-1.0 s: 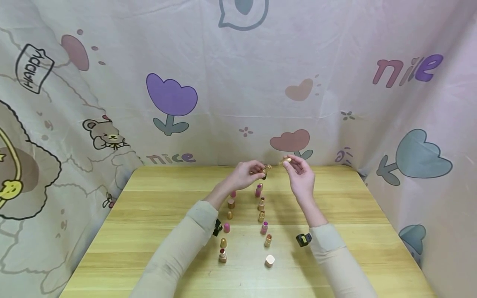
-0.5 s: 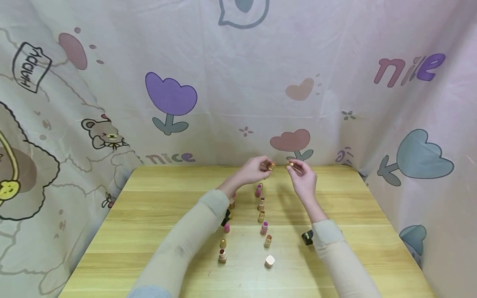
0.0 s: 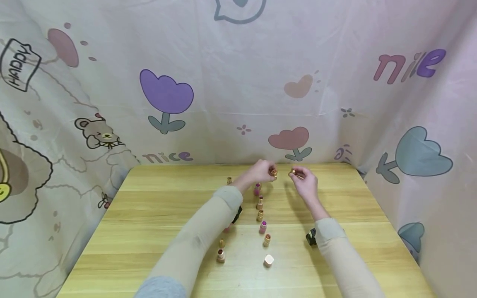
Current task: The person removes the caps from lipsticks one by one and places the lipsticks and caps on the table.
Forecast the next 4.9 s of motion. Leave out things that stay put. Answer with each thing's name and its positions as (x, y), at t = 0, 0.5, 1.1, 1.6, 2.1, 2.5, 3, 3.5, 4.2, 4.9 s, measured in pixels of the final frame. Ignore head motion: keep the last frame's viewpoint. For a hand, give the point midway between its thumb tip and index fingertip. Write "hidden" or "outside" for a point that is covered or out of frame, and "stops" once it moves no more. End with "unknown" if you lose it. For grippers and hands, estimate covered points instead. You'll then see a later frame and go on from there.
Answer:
gold lipstick tube: (274, 175) (273, 184) stops
gold lipstick cap: (294, 173) (292, 185) (292, 186) (292, 187) hidden hidden hidden hidden hidden hidden
black lipstick tube: (262, 174) (262, 174) (262, 174) (262, 174) (262, 174) (262, 174) (262, 174) (262, 174) (270, 167) (272, 166)
left hand: (272, 178) (268, 187) (268, 187) (270, 183) (267, 159) (261, 160) (260, 168) (260, 168) (262, 159) (265, 158)
right hand: (288, 172) (289, 182) (288, 187) (288, 185) (286, 179) (278, 176) (273, 174) (267, 170) (265, 168) (267, 166)

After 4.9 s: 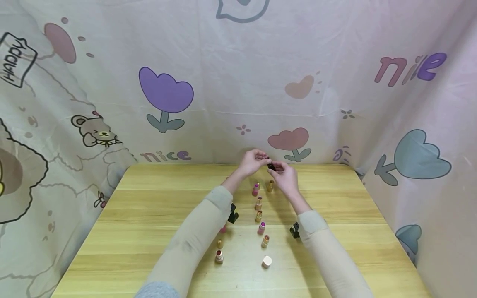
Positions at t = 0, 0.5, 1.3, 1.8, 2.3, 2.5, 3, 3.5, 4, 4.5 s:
black lipstick tube: (272, 166) (272, 167) (276, 167) (275, 164) (283, 169) (287, 169) (297, 179) (295, 191) (294, 199) (293, 201)
small dark lipstick cap: (265, 159) (265, 160) (268, 160) (265, 153) (257, 156) (261, 162) (272, 178) (273, 189) (272, 199) (271, 204)
left hand: (264, 158) (264, 159) (266, 158) (260, 150) (253, 153) (259, 160) (270, 181) (267, 193) (267, 199) (266, 205)
right hand: (267, 167) (267, 167) (269, 167) (272, 168) (279, 172) (283, 172) (292, 181) (291, 193) (290, 202) (290, 204)

